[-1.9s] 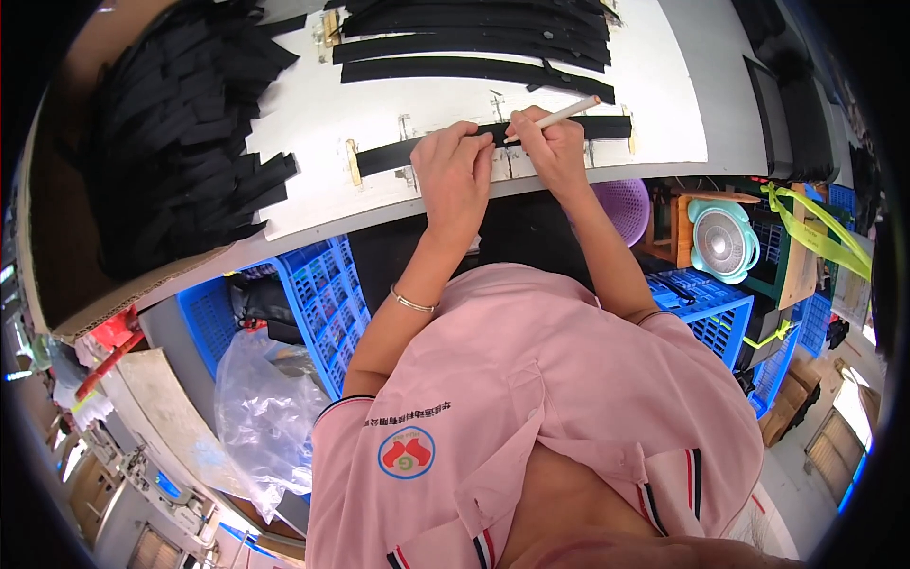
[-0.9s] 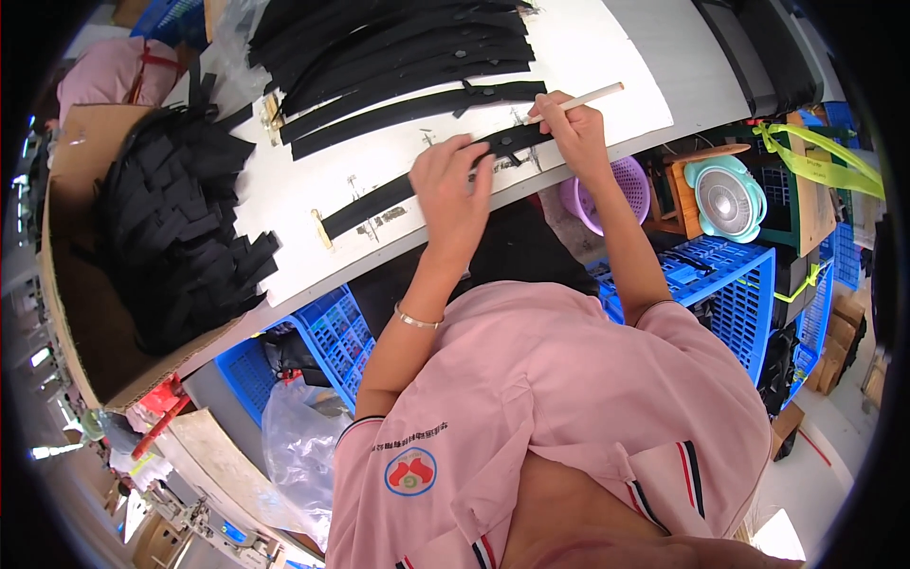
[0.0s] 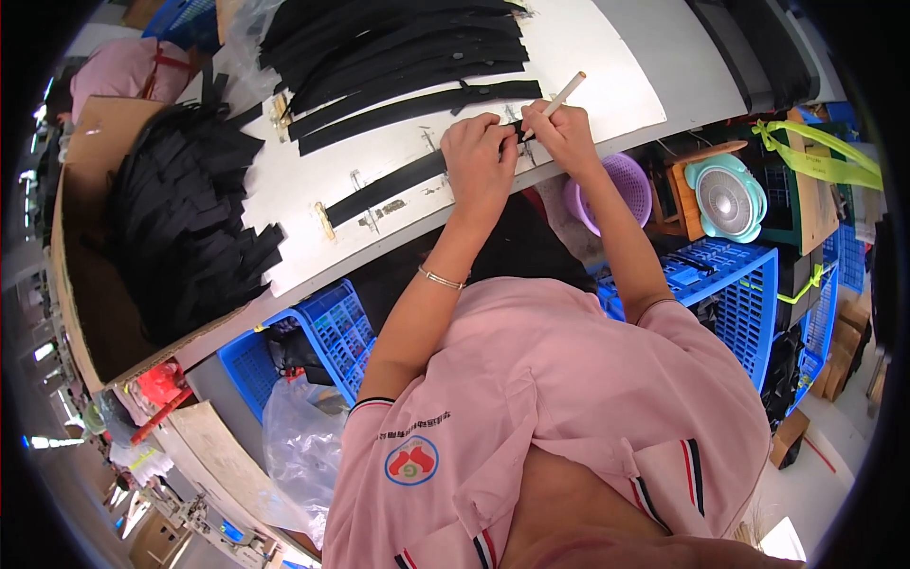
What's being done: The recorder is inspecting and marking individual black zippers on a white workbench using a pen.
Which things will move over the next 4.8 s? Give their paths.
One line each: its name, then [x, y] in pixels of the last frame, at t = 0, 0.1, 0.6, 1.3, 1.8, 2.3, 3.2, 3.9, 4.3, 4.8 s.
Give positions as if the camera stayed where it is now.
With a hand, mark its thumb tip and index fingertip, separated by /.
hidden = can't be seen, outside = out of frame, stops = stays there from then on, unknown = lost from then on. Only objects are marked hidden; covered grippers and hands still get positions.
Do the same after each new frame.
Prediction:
white marking pen: [557, 101] [553, 97] [575, 100] [568, 101] [572, 105] [577, 95] [575, 98] [566, 137] [533, 180] [579, 159]
black zipper: [437, 164] [433, 163] [426, 154] [419, 100] stops
black zipper: hidden hidden hidden hidden hidden hidden hidden [338, 216] [404, 181] [436, 161]
bunch of black zippers: [216, 279] [216, 279] [216, 279] [216, 279] [208, 288] [262, 235] [239, 238] [247, 227] stops
left hand: [512, 139]/[508, 134] [508, 138]/[504, 133] [498, 158]/[484, 130] [290, 245]/[277, 213] [255, 252]/[244, 232] [327, 208]/[318, 176] [292, 208]/[279, 186] [414, 161]/[413, 155] [445, 161]/[444, 142] [404, 220]/[374, 196]
right hand: [525, 110]/[525, 125] [521, 110]/[522, 124] [545, 97]/[537, 117] [535, 98]/[529, 116] [538, 102]/[532, 119] [544, 89]/[537, 104] [541, 94]/[532, 106] [525, 107]/[521, 85] [518, 162]/[515, 134] [563, 140]/[556, 115]

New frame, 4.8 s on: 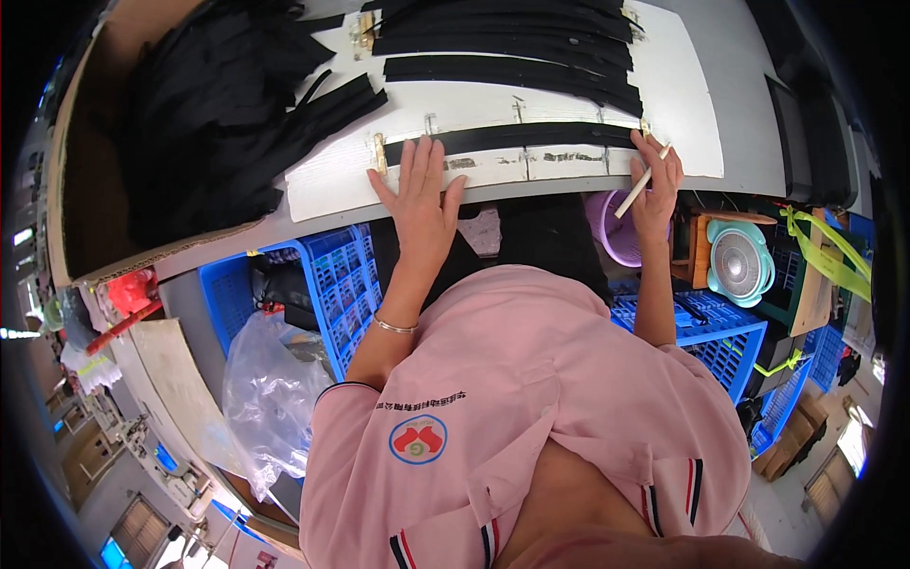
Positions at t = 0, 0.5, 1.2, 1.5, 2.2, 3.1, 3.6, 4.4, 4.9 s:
white marking pen: [641, 182] [635, 176] [491, 123] [492, 123] [576, 122] [580, 124] [568, 122] [648, 126] [637, 128]
left hand: [460, 181]/[438, 147] [451, 183]/[422, 150] [458, 180]/[428, 146] [457, 180]/[428, 146] [454, 181]/[425, 149] [515, 146]/[512, 138] [515, 146]/[512, 138] [590, 144]/[590, 133] [588, 142]/[587, 133]
right hand: [631, 160]/[635, 135] [611, 135]/[613, 106] [448, 128]/[446, 127] [450, 128]/[448, 131] [530, 115]/[517, 124] [540, 117]/[532, 125] [530, 125]/[528, 135] [618, 112]/[605, 123] [609, 115]/[600, 124]

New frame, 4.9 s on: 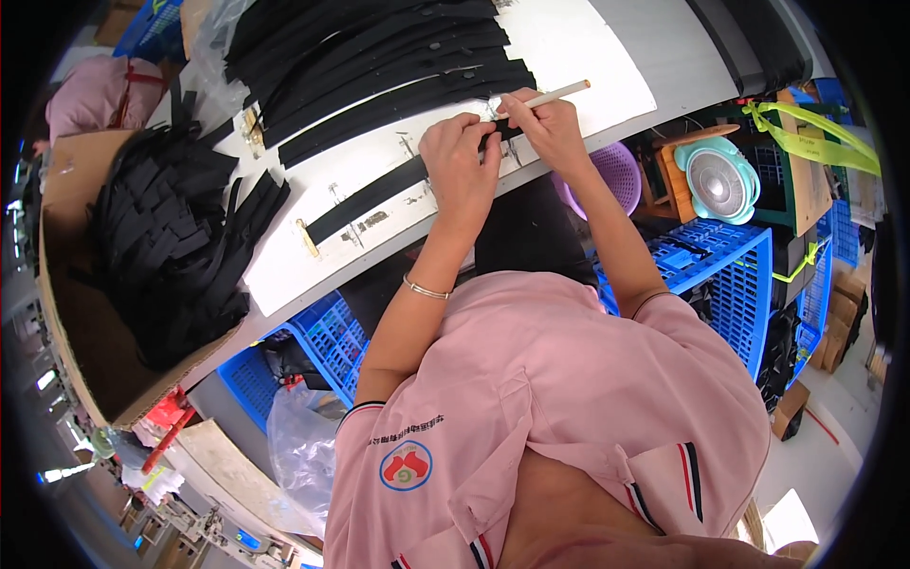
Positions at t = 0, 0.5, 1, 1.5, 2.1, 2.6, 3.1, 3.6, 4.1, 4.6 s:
white marking pen: [542, 100] [542, 100] [548, 112] [516, 113] [552, 169] [575, 163] [422, 165] [391, 167] [391, 173] [463, 131]
black zipper: [421, 168] [415, 168] [418, 168] [402, 117] stops
black zipper: hidden hidden [229, 246] [326, 247] [403, 174] [418, 165] stops
left hand: [495, 138]/[490, 130] [494, 138]/[487, 126] [289, 206]/[281, 201] [386, 176]/[381, 168] [450, 166]/[445, 149] [375, 230]/[344, 213] stops
right hand: [506, 101]/[503, 113] [509, 112]/[509, 125] [502, 106]/[501, 97] [492, 101]/[487, 81] [527, 154]/[524, 126] [550, 136]/[545, 117] [375, 180]/[367, 171] [356, 189]/[356, 184] [361, 196]/[365, 200] [418, 145]/[415, 153]

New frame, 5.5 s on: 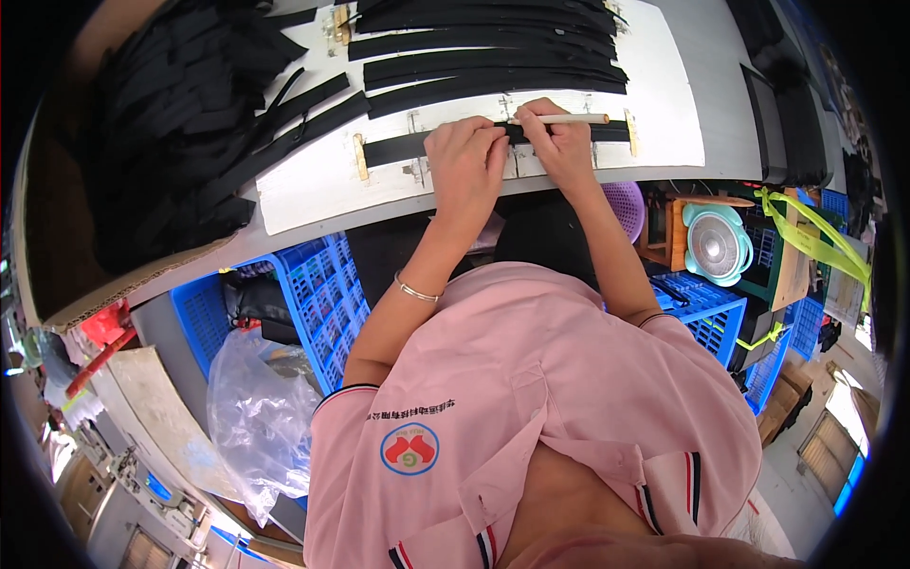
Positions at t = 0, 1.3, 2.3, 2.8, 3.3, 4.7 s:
white marking pen: [560, 118] [637, 121] [622, 121] [614, 138] [581, 102] [574, 172]
black zipper: [499, 134] [493, 132] [483, 136] [488, 136] [489, 82] [493, 78]
black zipper: hidden hidden hidden [261, 160] [260, 155] [458, 130]
left hand: [503, 143]/[501, 133] [524, 138]/[522, 133] [569, 134]/[570, 126] [339, 132]/[336, 107] [328, 123]/[323, 109] [536, 124]/[532, 109]
right hand: [522, 112]/[519, 115] [609, 108]/[594, 115] [595, 115]/[588, 125] [568, 124]/[582, 114] [550, 87]/[575, 75] [560, 146]/[576, 127]

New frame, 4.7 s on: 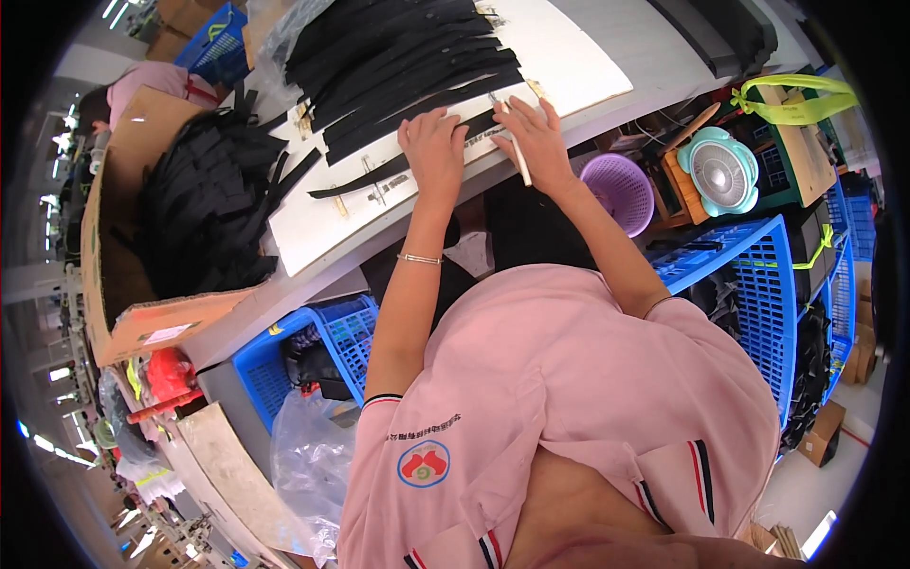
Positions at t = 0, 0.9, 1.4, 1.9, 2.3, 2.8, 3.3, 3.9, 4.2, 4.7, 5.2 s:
white marking pen: [518, 154] [548, 132] [539, 133] [410, 136] [411, 141] [409, 143] [450, 121] [473, 108] [470, 108] [477, 113] [493, 112]
black zipper: [408, 159] [432, 140] [423, 145] [426, 143] [421, 146] [423, 148] [426, 149] [434, 148] [424, 143] [430, 142] [435, 140]
left hand: [465, 130]/[458, 119] [399, 180]/[374, 169] [393, 193]/[368, 177] [400, 195]/[373, 180] [402, 196]/[374, 180] unknown
right hand: [495, 138]/[497, 116] [523, 120]/[526, 97] [517, 111]/[511, 93] [382, 152]/[378, 158] [380, 160]/[382, 162] [383, 167]/[386, 174] [410, 133]/[404, 142] [442, 122]/[443, 131] [435, 122]/[443, 129] [445, 133]/[448, 141] [458, 129]/[460, 139]

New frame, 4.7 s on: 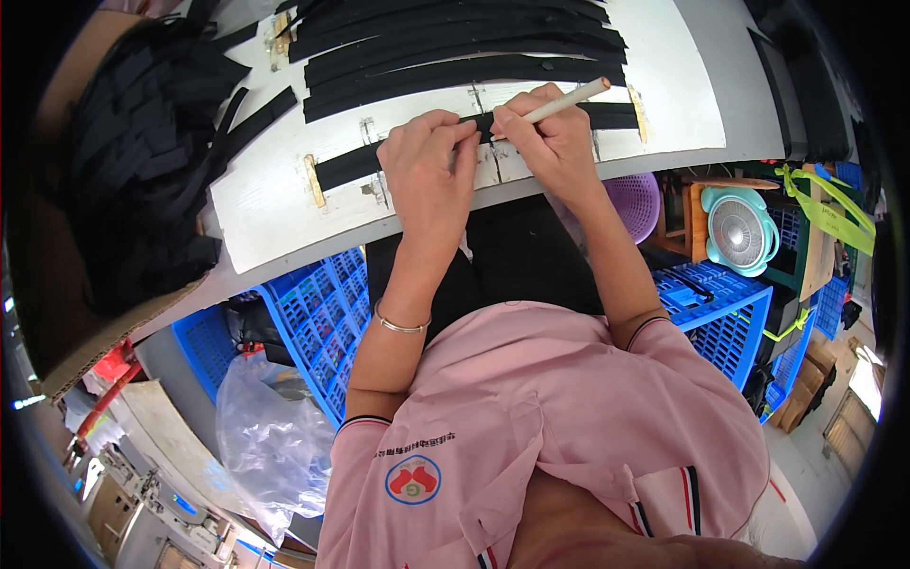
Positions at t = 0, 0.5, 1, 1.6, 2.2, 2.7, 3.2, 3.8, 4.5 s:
white marking pen: [555, 105] [578, 115] [644, 97] [642, 102] [649, 117] [578, 83] [599, 153] [641, 170] [641, 168]
black zipper: [476, 128] [478, 127] [477, 125] [475, 130] [476, 130] [463, 74] [475, 80] stops
black zipper: hidden hidden hidden hidden [213, 157] [215, 158] [389, 133] [478, 116] [502, 131]
left hand: [473, 138]/[469, 130] [468, 140]/[463, 132] [537, 129]/[534, 119] [568, 125]/[565, 117] [365, 118]/[368, 84] [254, 128]/[249, 116] [529, 135]/[529, 101] [358, 141]/[346, 114] [451, 188]/[443, 145]
right hand: [499, 117]/[496, 127] [521, 120]/[516, 132] [601, 86]/[584, 96] [599, 98]/[591, 111] [603, 92]/[594, 88] [536, 73]/[563, 44] [565, 114]/[575, 98] [618, 141]/[620, 121] [619, 142]/[626, 124]

